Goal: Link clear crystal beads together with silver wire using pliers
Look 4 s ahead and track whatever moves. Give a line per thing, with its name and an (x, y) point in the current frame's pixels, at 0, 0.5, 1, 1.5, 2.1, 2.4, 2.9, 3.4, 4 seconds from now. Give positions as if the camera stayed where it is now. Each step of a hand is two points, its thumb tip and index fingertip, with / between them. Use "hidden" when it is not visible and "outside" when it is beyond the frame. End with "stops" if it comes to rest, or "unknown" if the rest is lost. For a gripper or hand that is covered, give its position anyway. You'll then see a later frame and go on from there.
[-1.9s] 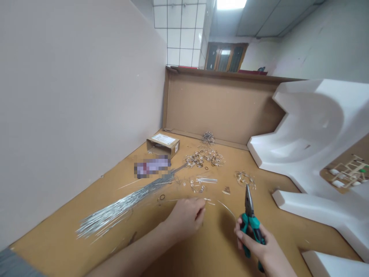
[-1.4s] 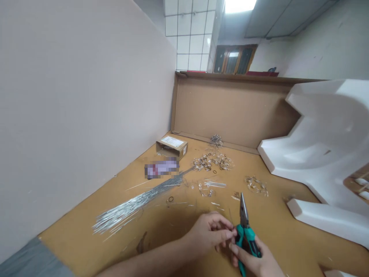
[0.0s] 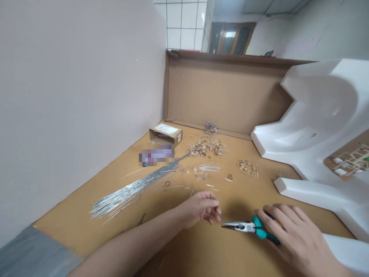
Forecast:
green-handled needle-nose pliers: (258, 227) (257, 226) (257, 229) (258, 228) (246, 219) (253, 213) stops
single thin silver wire: (220, 213) (220, 213) (219, 209) (219, 207) (225, 212) (226, 212) (231, 217) (227, 213) (229, 207)
left hand: (221, 204)/(216, 205) (221, 204)/(216, 206) (224, 203)/(217, 204) (223, 201)/(216, 203) (229, 212)/(222, 212) (231, 220)/(225, 221) (227, 223)/(234, 229) (219, 209)/(229, 213) (228, 206)/(226, 213)
right hand: (269, 224)/(255, 214) (268, 224)/(255, 215) (269, 235)/(261, 234) (262, 239)/(253, 231) (243, 223)/(245, 211) (233, 211)/(229, 211) (228, 211)/(229, 218) (226, 214)/(224, 205) (231, 207)/(233, 218)

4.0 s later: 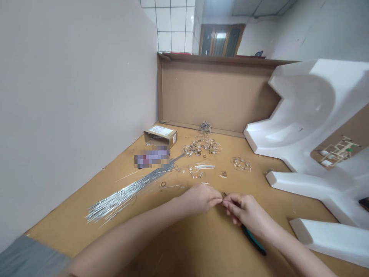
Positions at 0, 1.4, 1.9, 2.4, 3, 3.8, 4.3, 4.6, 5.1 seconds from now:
single thin silver wire: (223, 202) (218, 194) stops
left hand: (221, 201)/(219, 208) (210, 190)/(210, 195) (211, 191)/(210, 194) (211, 191)/(211, 195) (211, 192)/(211, 196) (211, 191)/(211, 195) stops
right hand: (224, 202)/(227, 212) (228, 202)/(226, 203) (229, 203)/(227, 204) (231, 200)/(230, 210) (232, 200)/(233, 214) (233, 202)/(234, 216) (236, 201)/(236, 211) (235, 204)/(234, 213) (235, 205)/(234, 215)

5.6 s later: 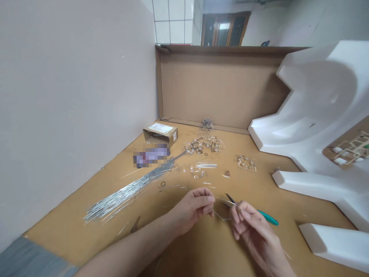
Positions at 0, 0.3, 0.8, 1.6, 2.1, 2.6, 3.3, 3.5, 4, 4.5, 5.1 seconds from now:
green-handled needle-nose pliers: (251, 212) (251, 212) (251, 212) (251, 212) (251, 212) (251, 212) (251, 212) (251, 212) (251, 212) (251, 212) (245, 218)
single thin silver wire: (224, 201) (225, 203) (228, 207) (227, 205) (225, 202) (222, 205) (220, 209) (221, 209) (219, 212) (223, 217) (219, 211)
left hand: (214, 198)/(212, 202) (216, 200)/(217, 204) (219, 204)/(221, 208) (213, 198)/(213, 202) (211, 193)/(210, 197) (211, 194)/(210, 199) (210, 193)/(210, 198) (211, 193)/(210, 198) (211, 193)/(211, 198) (216, 205)/(224, 213) (211, 195)/(222, 202)
right hand: (243, 211)/(242, 221) (241, 210)/(245, 226) (237, 206)/(245, 225) (237, 210)/(233, 208) (234, 220)/(231, 210) (220, 215)/(218, 216) (221, 215)/(218, 217) (220, 215)/(218, 217) (224, 214)/(221, 216) (228, 215)/(228, 223) (257, 238)/(249, 208)

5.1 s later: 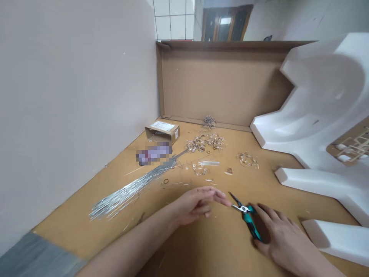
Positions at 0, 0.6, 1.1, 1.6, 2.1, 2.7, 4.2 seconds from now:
green-handled needle-nose pliers: (248, 215) (246, 226) (240, 228) (241, 228) (240, 228) (241, 228) (239, 233)
single thin silver wire: (223, 207) (215, 194) (216, 194) (217, 194) (216, 194) (214, 199) (215, 197)
left hand: (214, 192)/(225, 198) (206, 179)/(214, 182) (206, 180)/(215, 182) (207, 181)/(215, 184) (207, 182)/(215, 184) (209, 184)/(218, 186) (213, 188)/(221, 189)
right hand: (259, 234)/(251, 205) (254, 243)/(242, 231) (248, 245)/(243, 246) (249, 246)/(246, 250) (249, 247)/(244, 246) (251, 251)/(248, 252) (247, 254)/(241, 253)

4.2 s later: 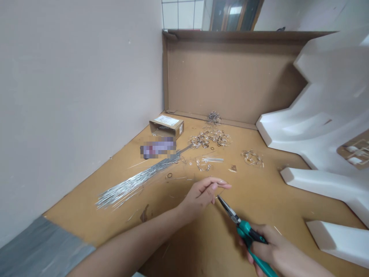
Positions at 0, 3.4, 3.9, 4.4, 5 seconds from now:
green-handled needle-nose pliers: (243, 229) hidden hidden (253, 201) (253, 201)
single thin silver wire: (220, 193) (215, 185) (220, 182) (228, 197) (229, 192)
left hand: (219, 184)/(226, 185) (209, 177)/(217, 177) (212, 180)/(215, 184) (220, 187)/(222, 192) (221, 188)/(221, 192)

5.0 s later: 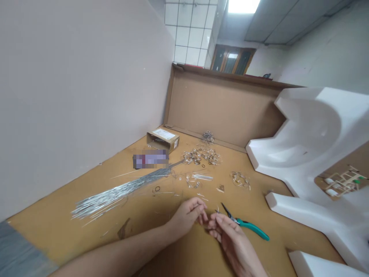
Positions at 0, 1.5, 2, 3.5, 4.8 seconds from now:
green-handled needle-nose pliers: (239, 223) (239, 223) (239, 223) (237, 227) (217, 228)
single thin silver wire: (215, 211) (209, 223) (208, 225) (198, 200) (198, 199)
left hand: (207, 206)/(207, 210) (206, 219)/(204, 224) (207, 222)/(204, 226) (192, 193)/(199, 191) (198, 206)/(204, 196)
right hand: (217, 216)/(212, 218) (213, 222)/(211, 227) (210, 222)/(208, 230) (240, 241)/(236, 227) (222, 243)/(223, 239)

